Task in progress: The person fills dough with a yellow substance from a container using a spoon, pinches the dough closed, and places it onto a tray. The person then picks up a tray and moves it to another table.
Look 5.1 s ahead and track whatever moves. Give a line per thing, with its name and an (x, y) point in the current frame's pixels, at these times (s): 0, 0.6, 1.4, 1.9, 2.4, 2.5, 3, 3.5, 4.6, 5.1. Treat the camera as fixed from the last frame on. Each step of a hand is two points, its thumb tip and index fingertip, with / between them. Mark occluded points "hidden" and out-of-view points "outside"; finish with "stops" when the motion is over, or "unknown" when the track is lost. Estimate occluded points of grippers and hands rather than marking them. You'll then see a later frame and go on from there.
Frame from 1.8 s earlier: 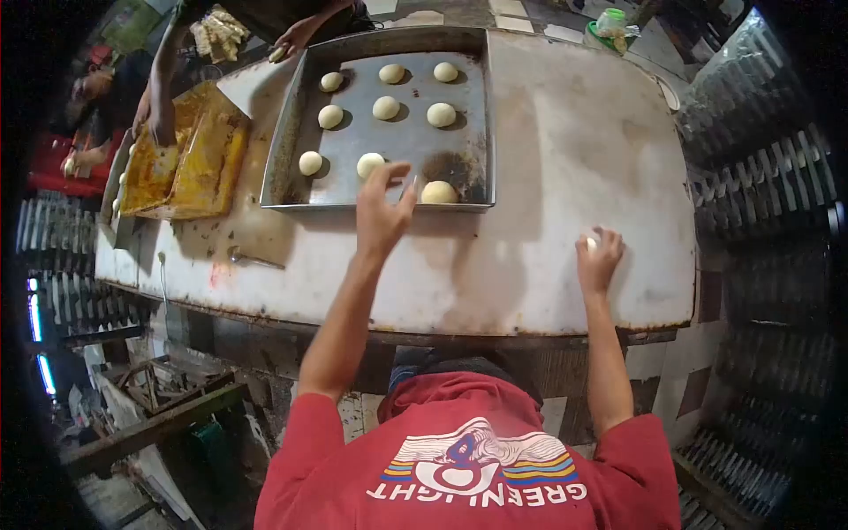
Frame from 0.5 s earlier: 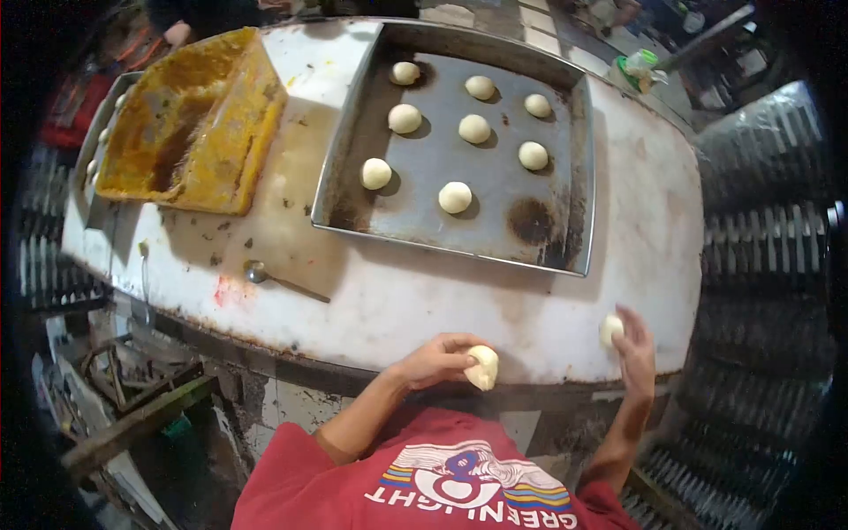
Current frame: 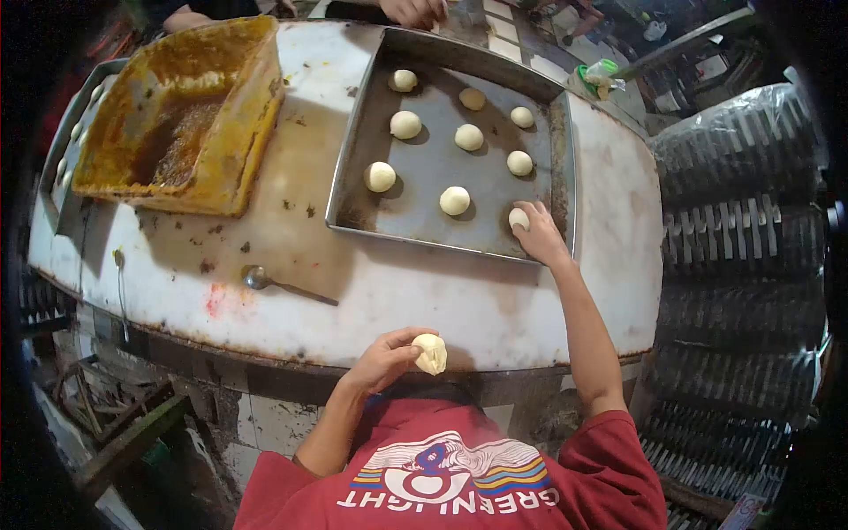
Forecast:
pale dough ball: (429, 352) (412, 349) (255, 461) outside hidden hidden hidden outside outside (505, 526)
left hand: (419, 351)/(435, 335) (433, 378)/(423, 346) (260, 505)/(246, 491) outside outside outside outside outside outside outside
right hand: (516, 228)/(520, 205) (504, 229)/(516, 200) (266, 423)/(266, 443) outside outside outside outside outside outside (627, 522)/(625, 519)

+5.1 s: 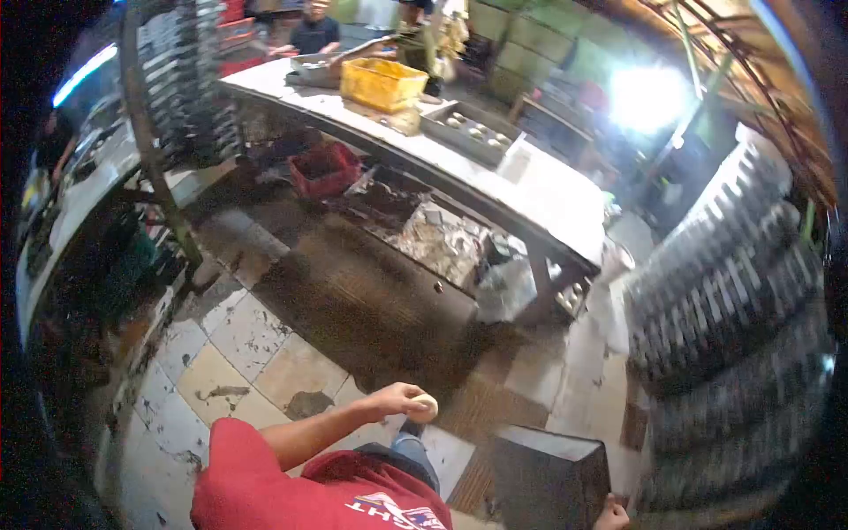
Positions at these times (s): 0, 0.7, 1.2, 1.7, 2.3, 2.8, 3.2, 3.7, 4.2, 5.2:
pale dough ball: (423, 408) (419, 233) (424, 192) (444, 203) (412, 202) (350, 209) (382, 178) (382, 131) (386, 111) (367, 104)
metal baking tray with dark circles: (550, 480) (540, 93) (502, 86) (485, 114) (477, 120) (475, 122) (488, 138) stops
metal spoon: hidden hidden hidden hidden (391, 131) (391, 131) (391, 131) (391, 131) (401, 123) (393, 113)
left hand: (432, 410)/(433, 404) (421, 228)/(420, 229) (425, 189)/(421, 191) (446, 200)/(440, 202) (412, 199)/(408, 201) (351, 205)/(349, 207) (383, 177)/(382, 176) (380, 130)/(382, 130) (386, 106)/(393, 112) (361, 100)/(368, 104)
right hand: (641, 486)/(637, 486) (592, 85)/(599, 95) (520, 70)/(528, 72) (497, 116)/(508, 115) (484, 127)/(495, 121) (479, 134)/(478, 126) (429, 121)/(430, 119) (396, 123)/(398, 124) (400, 115)/(398, 117) (395, 105)/(396, 106)

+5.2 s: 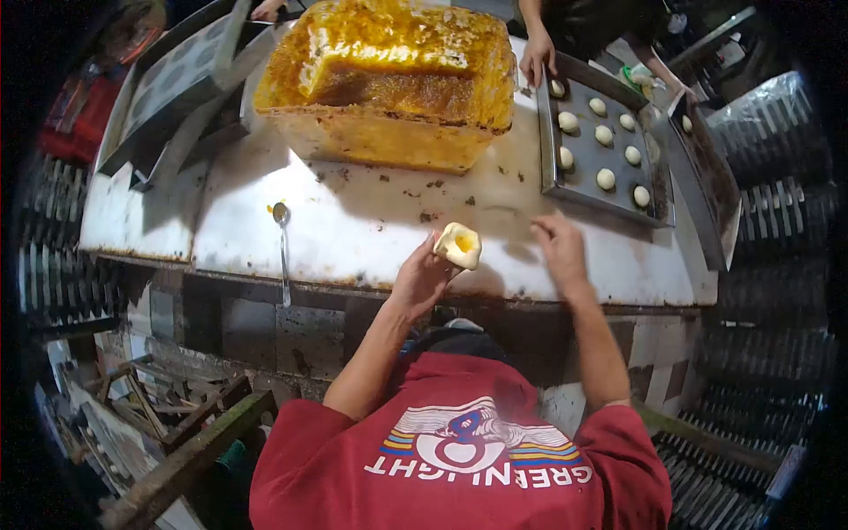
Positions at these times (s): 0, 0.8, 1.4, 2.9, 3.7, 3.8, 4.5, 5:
pale dough ball: (458, 245) (509, 357) (489, 454) (659, 338) hidden hidden hidden hidden
metal spoon: (510, 213) (503, 241) stops
left hand: (435, 241)/(454, 236) (499, 360)/(492, 341) (485, 457)/(485, 437) (678, 362)/(675, 334) (679, 278)/(670, 254) (680, 281)/(674, 257) (682, 314)/(667, 299) (665, 341)/(647, 326)
right hand: (534, 229)/(532, 223) (527, 383)/(528, 354) (496, 454)/(500, 442) (663, 327)/(650, 319) (682, 254)/(684, 254) (681, 265)/(683, 264) (686, 275)/(685, 273) (687, 276)/(689, 262)

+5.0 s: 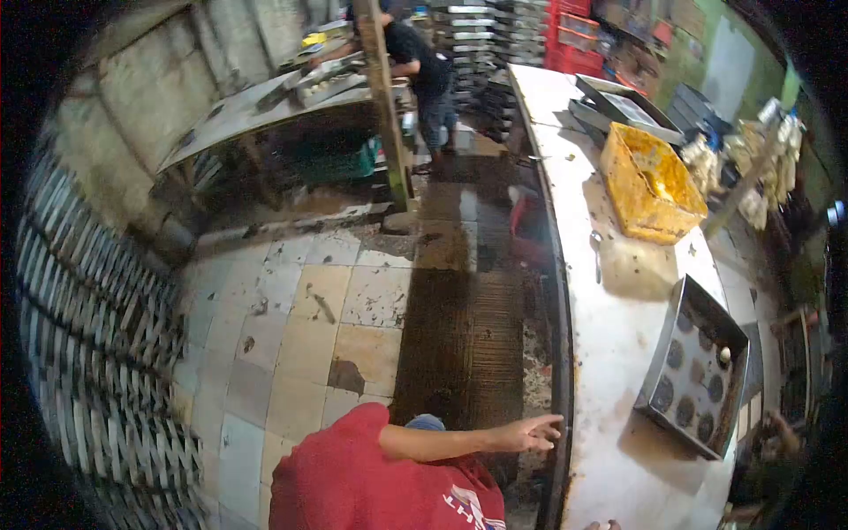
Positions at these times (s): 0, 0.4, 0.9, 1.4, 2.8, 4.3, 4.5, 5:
pale dough ball: hidden (596, 524) (681, 388) hidden hidden hidden hidden hidden
left hand: (550, 444)/(561, 417) (514, 355)/(522, 338) (547, 360)/(552, 341) (543, 360)/(546, 340) (423, 241)/(429, 238) (335, 137)/(335, 140) (309, 151)/(309, 157) (268, 147)/(268, 150)
right hand: (598, 525)/(615, 520) (602, 519)/(613, 512) (678, 391)/(689, 381) (652, 388)/(672, 377) (621, 285)/(629, 294) (367, 131)/(370, 130) (331, 136)/(331, 137) (292, 98)/(299, 97)

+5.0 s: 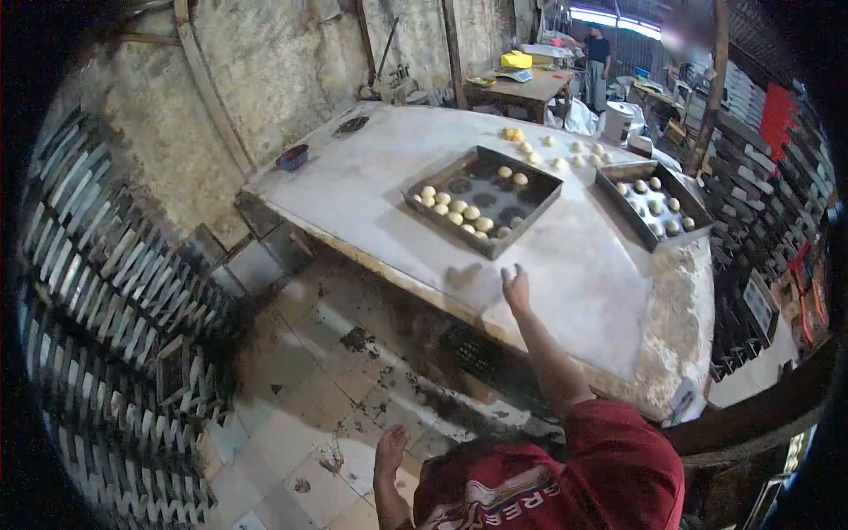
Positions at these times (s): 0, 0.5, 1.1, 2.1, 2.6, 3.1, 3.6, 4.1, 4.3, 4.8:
metal baking tray with many dough balls: (482, 199) (475, 201) (433, 341) (431, 344) (439, 350) (441, 457) outside hidden hidden hidden
small dough ball: (519, 179) (519, 179) (519, 179) (540, 373) (534, 391) hidden hidden hidden hidden hidden
left hand: (406, 434)/(406, 427) (351, 379)/(356, 377) (383, 353)/(395, 359) (361, 372)/(356, 373) (365, 368)/(367, 369) (367, 450)/(382, 450) outside unknown
right hand: (501, 271)/(516, 266) (491, 246)/(501, 244) (412, 434)/(438, 425) (506, 353)/(520, 364) (476, 359)/(510, 366) (380, 523)/(412, 520) outside unknown

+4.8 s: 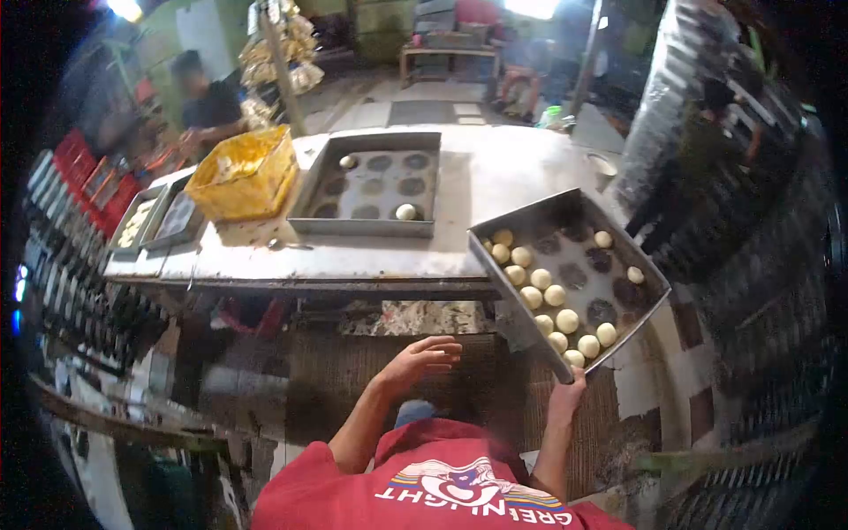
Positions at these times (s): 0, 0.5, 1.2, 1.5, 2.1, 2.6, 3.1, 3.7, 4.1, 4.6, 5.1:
metal spoon: (289, 245) (289, 245) (289, 245) (289, 245) (289, 245) (289, 245) (289, 245) (289, 245) (289, 245) (290, 229) (256, 171)
metal baking tray with many dough balls: (570, 281) (564, 218) (551, 200) stops
pale dough ball: (555, 295) (555, 295) (555, 295) (555, 295) (478, 277) (402, 365) (235, 385) (283, 358) (263, 301) (267, 288) (258, 270)
left hand: (440, 350)/(452, 339) (441, 226)/(443, 220) (354, 162)/(351, 156) (358, 151)/(348, 138) (447, 258)/(449, 260) (386, 355)/(389, 346) (223, 386)/(222, 377) (247, 335)/(260, 343) (240, 275)/(250, 281) (248, 251)/(251, 259) (226, 237)/(238, 236)
right hand: (569, 367)/(566, 359) (589, 274)/(588, 275) (599, 260)/(610, 257) (546, 210)/(549, 201) (494, 261)/(485, 255) (392, 349)/(394, 350) (214, 370)/(218, 367) (236, 317)/(237, 323) (280, 247)/(282, 240) (284, 228)/(286, 225) (252, 166)/(253, 165)

